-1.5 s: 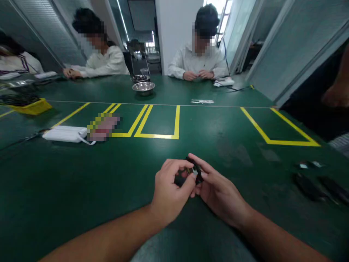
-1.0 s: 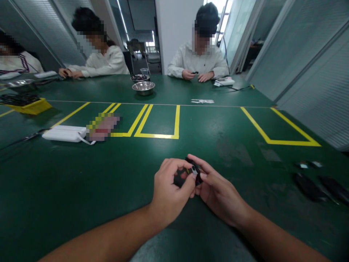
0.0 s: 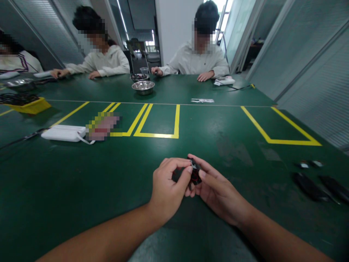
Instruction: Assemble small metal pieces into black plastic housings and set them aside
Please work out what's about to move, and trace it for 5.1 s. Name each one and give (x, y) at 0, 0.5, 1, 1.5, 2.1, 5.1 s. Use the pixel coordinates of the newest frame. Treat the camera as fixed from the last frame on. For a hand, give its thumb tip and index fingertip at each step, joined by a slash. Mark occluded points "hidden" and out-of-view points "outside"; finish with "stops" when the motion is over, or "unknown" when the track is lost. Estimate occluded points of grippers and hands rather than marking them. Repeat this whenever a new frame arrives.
black plastic housing: (189, 173) (190, 173) (201, 169) (202, 164) (199, 169) outside
small silver metal piece: (193, 165) (195, 164) (201, 161) (201, 163) (198, 166) hidden
left hand: (188, 168)/(192, 167) (192, 168)/(196, 167) (195, 174)/(203, 162) (198, 178)/(201, 181) (207, 228)/(200, 229) (215, 221)/(202, 224)
right hand: (198, 172)/(188, 156) (199, 168)/(191, 156) (205, 160)/(201, 154) (204, 165)/(202, 152) (196, 180)/(183, 163) unknown

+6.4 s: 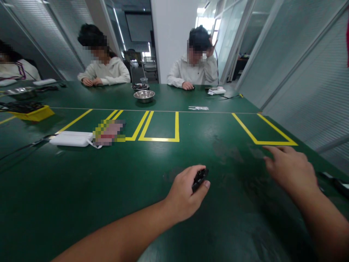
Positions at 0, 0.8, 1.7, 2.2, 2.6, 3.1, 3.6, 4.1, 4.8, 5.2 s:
black plastic housing: (200, 179) (197, 178) (198, 176) (192, 164) (197, 167) (194, 169) (195, 166) (196, 169) stops
left hand: (208, 182)/(207, 168) (206, 180)/(206, 168) (205, 177)/(206, 166) (200, 171)/(190, 153) (202, 175)/(197, 156) (203, 172)/(197, 158) (197, 168)/(197, 159) (194, 168)/(197, 163) (195, 169)/(197, 165) (195, 167)/(196, 167)
right hand: (265, 155)/(263, 150) (278, 160)/(275, 159) (265, 158)/(261, 154) (193, 159)/(194, 156) (201, 159)/(194, 162) (198, 164)/(189, 162) (198, 164)/(192, 162) (200, 162)/(194, 161) (200, 162)/(194, 161) (200, 162)/(194, 164)

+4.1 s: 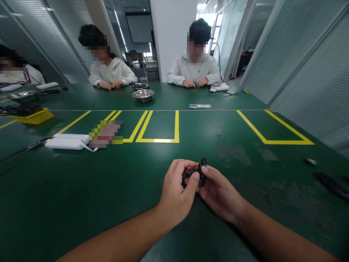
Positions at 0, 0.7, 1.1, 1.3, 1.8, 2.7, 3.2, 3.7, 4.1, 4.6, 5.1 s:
left hand: (195, 173)/(198, 167) (196, 174)/(198, 170) (196, 172)/(197, 172) (195, 172)/(197, 173) (197, 173)/(198, 173) (200, 176)/(200, 175) (201, 176)/(201, 178) (199, 174)/(200, 177) (199, 174)/(200, 178) (199, 175)/(200, 178) (200, 176)/(201, 181)
right hand: (201, 167)/(194, 165) (201, 166)/(194, 166) (200, 167)/(194, 168) (200, 167)/(194, 169) (200, 167)/(194, 168) (201, 167)/(195, 169) (200, 167)/(194, 168) (197, 169)/(194, 171) stops

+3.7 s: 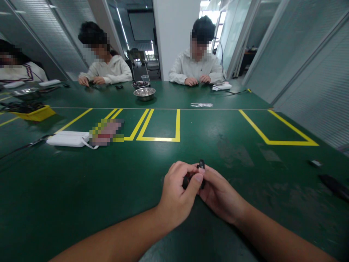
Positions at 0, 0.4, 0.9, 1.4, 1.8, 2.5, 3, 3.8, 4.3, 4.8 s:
black plastic housing: (195, 177) (195, 177) (195, 177) (195, 177) (195, 178) (194, 179) (200, 176) (204, 171) stops
left hand: (200, 174)/(201, 176) (200, 174)/(201, 177) (200, 174)/(201, 178) (201, 176)/(202, 181) (200, 176)/(201, 181) (201, 177)/(201, 177) (200, 176)/(205, 173) (196, 175)/(202, 167) stops
right hand: (198, 168)/(195, 171) (198, 169)/(195, 172) (198, 169)/(196, 173) (199, 169)/(196, 173) (198, 169)/(195, 172) (200, 169)/(197, 173) (203, 166)/(198, 169) (207, 161)/(198, 161) (204, 161)/(196, 165) (204, 164)/(197, 159)

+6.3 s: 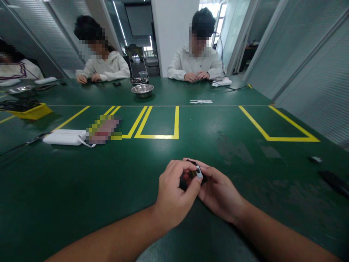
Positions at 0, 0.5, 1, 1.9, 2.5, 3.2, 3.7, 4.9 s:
black plastic housing: (195, 172) (195, 173) (195, 176) (194, 180) (196, 175) (197, 175) (197, 176) (197, 179)
right hand: (198, 168)/(188, 160) (197, 169)/(188, 161) (195, 168)/(188, 162) (196, 167)/(188, 168) (199, 163)/(190, 161) (199, 164)/(189, 162) (197, 165)/(188, 163) (197, 165)/(190, 165)

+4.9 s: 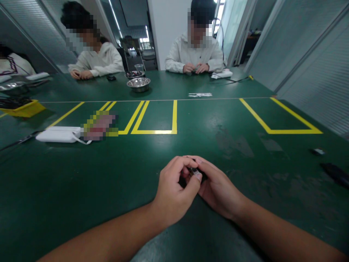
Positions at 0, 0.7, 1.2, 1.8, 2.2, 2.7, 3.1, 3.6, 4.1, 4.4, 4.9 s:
left hand: (196, 173)/(198, 169) (197, 176)/(197, 172) (196, 177)/(197, 173) (195, 177)/(197, 174) (196, 177)/(197, 174) (196, 177)/(196, 174) (196, 177)/(196, 175) (197, 177)/(196, 173) (199, 178)/(197, 175) stops

